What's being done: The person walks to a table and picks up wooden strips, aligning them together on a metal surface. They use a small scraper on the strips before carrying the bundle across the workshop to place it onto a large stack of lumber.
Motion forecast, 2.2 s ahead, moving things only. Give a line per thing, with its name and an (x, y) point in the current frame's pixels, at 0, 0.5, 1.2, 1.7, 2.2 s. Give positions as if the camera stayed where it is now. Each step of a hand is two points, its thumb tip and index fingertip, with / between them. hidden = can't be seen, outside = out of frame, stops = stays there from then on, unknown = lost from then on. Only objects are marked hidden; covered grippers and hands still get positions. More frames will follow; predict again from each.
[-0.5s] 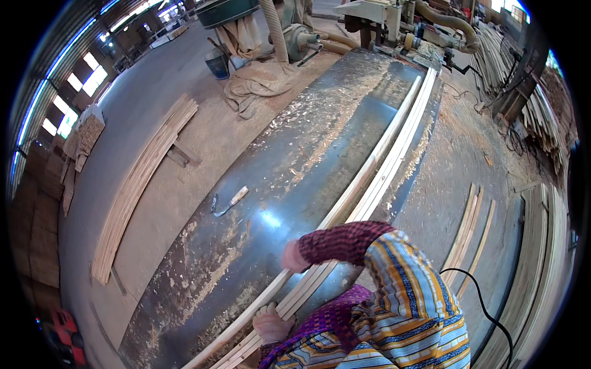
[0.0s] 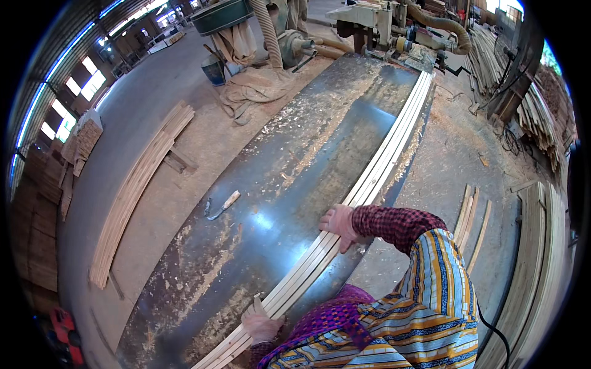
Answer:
bundle of long pale wooden strips: (330, 240) (335, 221) (333, 240) (303, 283) (251, 330)
left hand: (283, 314)/(258, 298) (265, 326)/(244, 313) (295, 320)/(277, 302) (286, 306)/(273, 294) (284, 313)/(268, 298)
right hand: (341, 243)/(325, 225) (325, 259)/(306, 241) (345, 241)/(325, 223) (348, 239)/(330, 219) (347, 239)/(324, 223)

